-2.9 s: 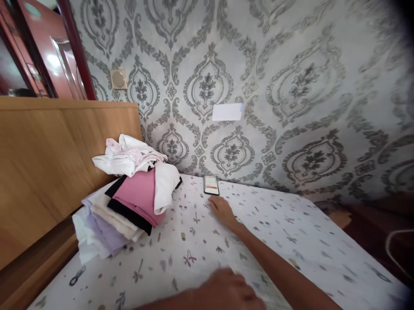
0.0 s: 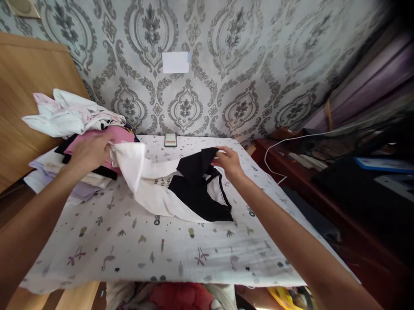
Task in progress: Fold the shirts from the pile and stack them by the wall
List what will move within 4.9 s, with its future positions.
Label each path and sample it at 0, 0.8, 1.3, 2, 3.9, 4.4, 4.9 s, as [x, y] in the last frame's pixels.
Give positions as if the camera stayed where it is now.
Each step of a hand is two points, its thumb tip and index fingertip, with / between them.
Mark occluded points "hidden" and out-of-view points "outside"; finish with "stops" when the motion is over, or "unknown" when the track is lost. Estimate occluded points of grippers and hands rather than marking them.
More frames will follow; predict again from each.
white T-shirt with black sleeves: [176, 189] [185, 187] [214, 169] [224, 125] [192, 205] [199, 201] [191, 201]
right hand: [213, 156]/[211, 153] [230, 194]/[232, 200] [380, 143]/[357, 145] [380, 98]/[368, 103] [295, 267]/[312, 281] [319, 253]/[316, 252] [233, 145]/[234, 150]

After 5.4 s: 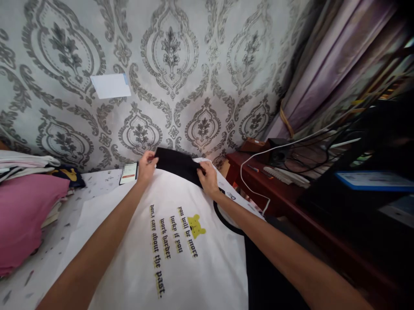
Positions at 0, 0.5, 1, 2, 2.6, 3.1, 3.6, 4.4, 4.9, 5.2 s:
white T-shirt with black sleeves: [165, 245] [164, 245] [163, 247] [161, 241] [160, 240] [161, 237] [158, 239] [152, 261] [150, 276] [151, 269]
left hand: [160, 162]/[162, 161] [159, 176]/[162, 169] [133, 181]/[135, 176] [91, 197]/[91, 199] [90, 198]/[91, 198] [92, 195]/[90, 191] [91, 202]/[92, 199] [90, 203]/[91, 200] [112, 293]/[123, 268] outside/[106, 293]
right hand: [196, 169]/[193, 167] [193, 178]/[186, 170] [194, 170]/[191, 166] [190, 165]/[189, 164] [181, 169]/[179, 162] [181, 164]/[181, 165] [171, 167]/[169, 164] [225, 183]/[221, 176] [273, 279]/[280, 272] [236, 223]/[246, 218]

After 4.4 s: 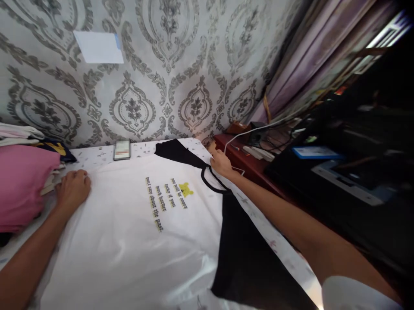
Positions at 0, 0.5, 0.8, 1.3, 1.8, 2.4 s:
left hand: [89, 175]/[88, 174] [125, 237]/[131, 223] [109, 257]/[118, 239] [111, 251]/[119, 238] stops
right hand: [213, 158]/[210, 153] [243, 220]/[248, 217] [221, 187]/[228, 185] [206, 162]/[207, 161] [227, 186]/[230, 189] [243, 202]/[241, 204]

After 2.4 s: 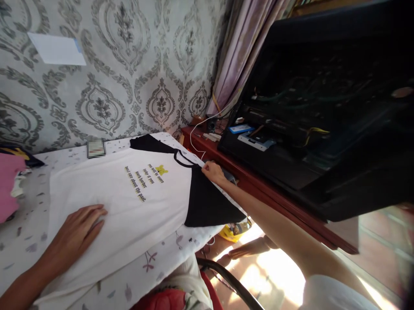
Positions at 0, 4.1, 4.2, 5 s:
white T-shirt with black sleeves: [135, 198] [130, 200] [132, 195] [140, 182]
right hand: [204, 169]/[204, 171] [206, 177]/[210, 185] [207, 177]/[210, 184] [205, 183]/[211, 185]

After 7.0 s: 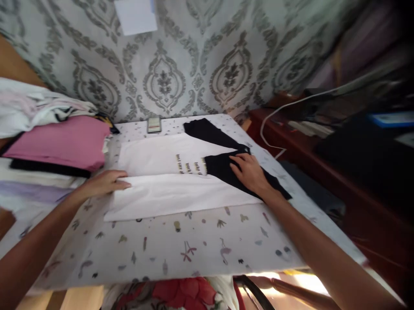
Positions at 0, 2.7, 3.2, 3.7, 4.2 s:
white T-shirt with black sleeves: [178, 174] [179, 177] [179, 179] [181, 182] [181, 178]
left hand: [131, 185]/[123, 186] [148, 202]/[151, 180] [159, 199]/[162, 178] [133, 155]/[131, 148] [135, 144]/[134, 145]
right hand: [231, 164]/[228, 158] [233, 189]/[233, 173] [199, 172]/[195, 161] [206, 125]/[206, 124] [208, 117]/[207, 118]

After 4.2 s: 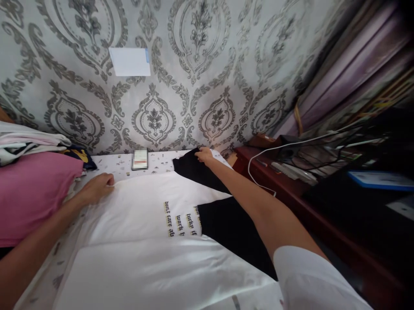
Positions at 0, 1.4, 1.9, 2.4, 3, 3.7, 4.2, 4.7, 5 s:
white T-shirt with black sleeves: [168, 232] [170, 261] [166, 243] [164, 243] [165, 246] [169, 256] [181, 257] [186, 249] [186, 249]
right hand: [197, 154]/[196, 155] [253, 227]/[246, 221] [237, 179]/[235, 187] [233, 183]/[231, 184] [220, 238]/[216, 223] [245, 252]/[235, 239] [263, 287]/[251, 260] [318, 282]/[293, 251] [372, 264]/[312, 228]

